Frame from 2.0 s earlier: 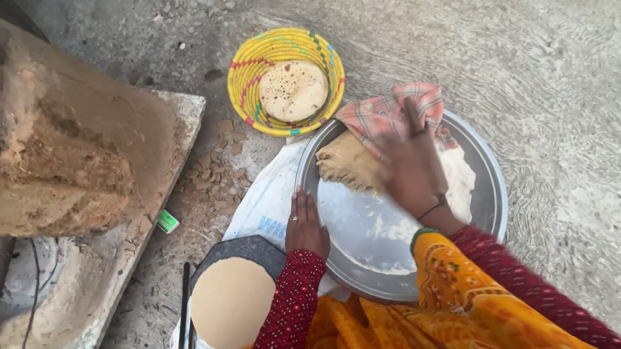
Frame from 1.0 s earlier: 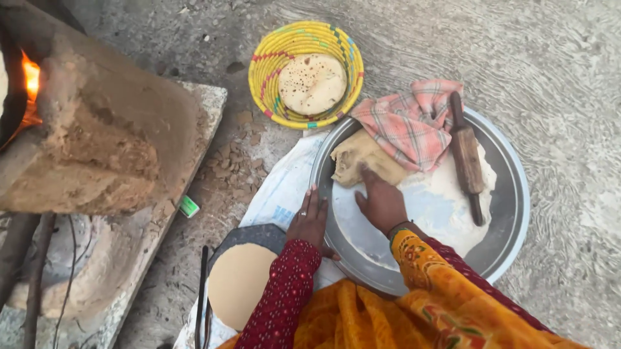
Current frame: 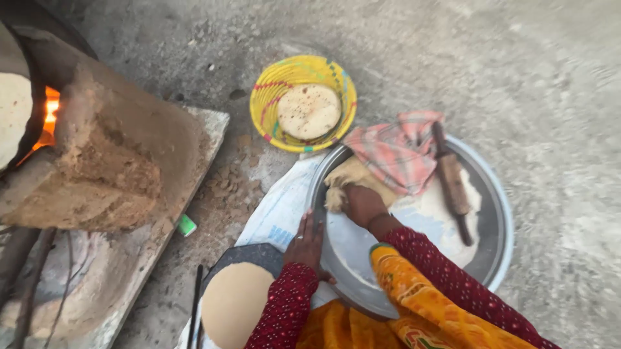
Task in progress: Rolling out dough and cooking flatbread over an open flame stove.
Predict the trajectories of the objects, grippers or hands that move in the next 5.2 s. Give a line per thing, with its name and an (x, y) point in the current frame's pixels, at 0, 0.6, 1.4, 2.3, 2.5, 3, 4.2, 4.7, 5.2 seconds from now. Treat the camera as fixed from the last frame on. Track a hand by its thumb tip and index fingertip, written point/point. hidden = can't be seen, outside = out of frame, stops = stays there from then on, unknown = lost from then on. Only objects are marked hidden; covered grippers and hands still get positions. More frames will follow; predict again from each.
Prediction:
dough ball: (336, 200) (359, 246) (377, 238) (278, 198) (277, 201) (300, 248) (303, 280) (288, 291) (306, 339)
left hand: (332, 285)/(318, 220) (330, 283)/(316, 219) (342, 237)/(331, 214) (224, 180)/(241, 125) (229, 213)/(215, 130) (75, 250)/(214, 152) (165, 230)/(240, 202) (203, 267)/(272, 251) (246, 296)/(302, 220)
right hand: (343, 206)/(347, 190) (355, 264)/(344, 236) (378, 253)/(381, 227) (208, 180)/(236, 122) (230, 132)/(215, 114) (341, 203)/(288, 195) (348, 253)/(282, 226) (263, 264)/(243, 157) (305, 309)/(246, 279)

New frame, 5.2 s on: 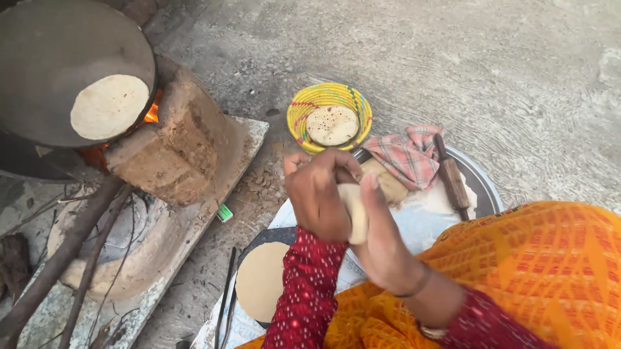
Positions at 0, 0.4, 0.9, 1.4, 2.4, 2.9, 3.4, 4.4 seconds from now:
dough ball: (353, 211) (314, 174) (361, 163) (356, 177) (348, 195) (313, 170) (342, 190) (348, 192)
left hand: (325, 159)/(348, 147) (256, 151)/(309, 128) (346, 180)/(321, 109) (243, 157)/(299, 126) (322, 153)/(349, 159) (259, 148)/(308, 155) (330, 188)/(327, 128) (312, 164)/(290, 86)
right hand: (359, 175)/(311, 178) (319, 198)/(316, 137) (340, 80)/(288, 79) (345, 146)/(315, 146) (354, 158)/(308, 152) (324, 172)/(317, 116) (335, 184)/(295, 144) (382, 136)/(306, 143)

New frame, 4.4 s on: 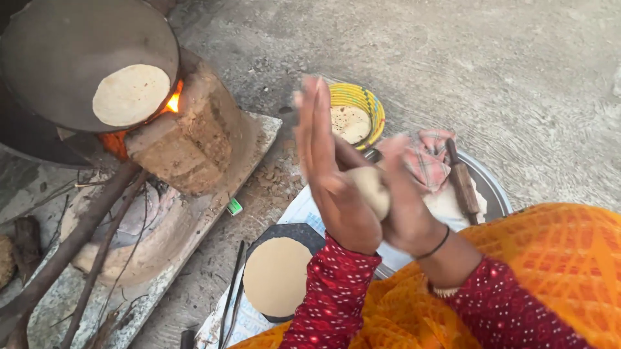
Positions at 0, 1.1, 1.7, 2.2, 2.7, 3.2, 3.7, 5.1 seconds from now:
dough ball: (368, 192) (340, 170) (343, 175) (349, 170) (359, 190) (360, 167) (361, 167) (305, 161)
left hand: (342, 162)/(316, 83) (268, 132)/(299, 91) (254, 130)/(298, 84) (267, 132)/(323, 105) (271, 136)/(312, 92) (289, 129)/(333, 98) (305, 139)/(320, 108) (232, 151)/(244, 127)
right hand: (403, 137)/(323, 142) (353, 121)/(326, 69) (353, 127)/(327, 81) (347, 129)/(325, 94) (339, 152)/(323, 127) (355, 120)/(342, 82) (345, 129)/(335, 95) (313, 121)/(296, 100)

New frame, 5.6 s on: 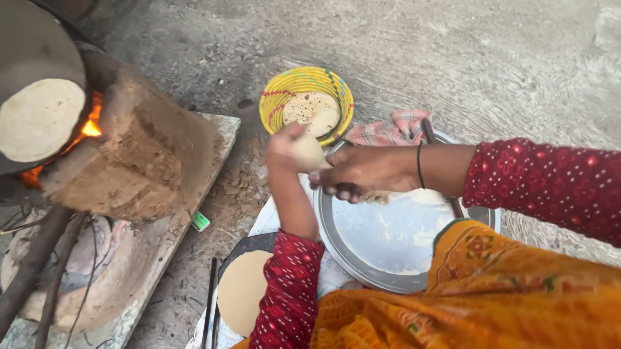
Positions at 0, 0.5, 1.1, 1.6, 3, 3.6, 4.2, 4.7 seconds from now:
dough ball: (307, 153) (321, 193) (330, 218) hidden (355, 221) (351, 221) (347, 222) hidden
left hand: (257, 150)/(288, 134) (342, 222)/(346, 207) (308, 202)/(329, 204) (339, 239)/(328, 214) (344, 278)/(320, 216) (338, 273)/(320, 216) (342, 279)/(318, 219) (338, 275)/(321, 218)
right hand: (313, 183)/(331, 193) (343, 226)/(350, 227) (351, 184)/(350, 173) (352, 220)/(341, 206) (355, 236)/(352, 216) (333, 237)/(328, 211) (353, 240)/(348, 229) (334, 229)/(332, 203)

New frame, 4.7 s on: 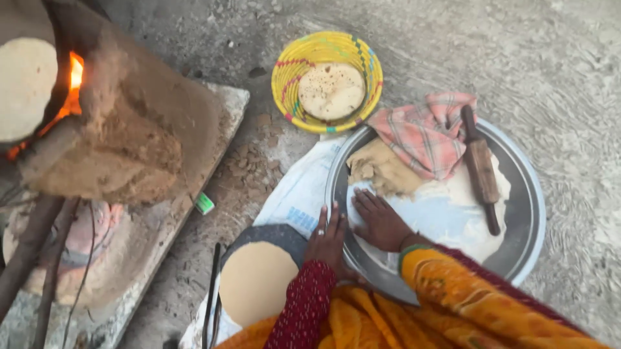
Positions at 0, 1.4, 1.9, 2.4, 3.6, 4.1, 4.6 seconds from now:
dough ball: hidden (364, 222) (388, 249) stops
dough ball: hidden hidden hidden (374, 189) (389, 204) (355, 195) (361, 201)
right hand: (355, 230)/(355, 200) (363, 229)/(360, 213) (391, 228)/(389, 203) (382, 195)/(375, 186) (387, 217)/(398, 190) (361, 200)/(356, 183) (369, 180)/(359, 170)

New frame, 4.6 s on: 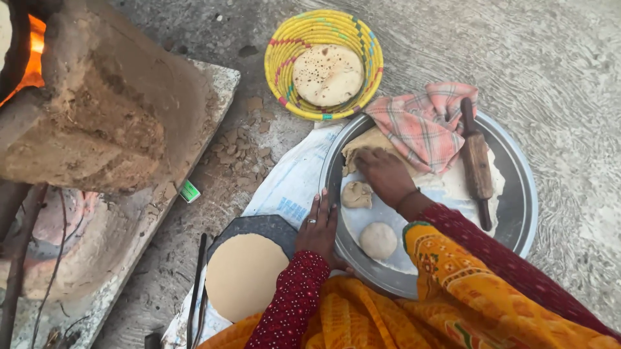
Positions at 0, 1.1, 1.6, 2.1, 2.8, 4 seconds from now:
dough ball: (357, 195) (391, 185) (295, 167) (282, 257) (400, 262) (377, 279)
left hand: (349, 274)/(331, 206) (353, 266)/(335, 207) (237, 133)/(296, 118) (177, 177)/(283, 170) (346, 231)/(367, 219) (243, 282)/(330, 195)
right hand: (367, 173)/(357, 162) (404, 199)/(397, 189) (313, 185)/(304, 160) (298, 325)/(275, 234) (568, 143)/outside unknown

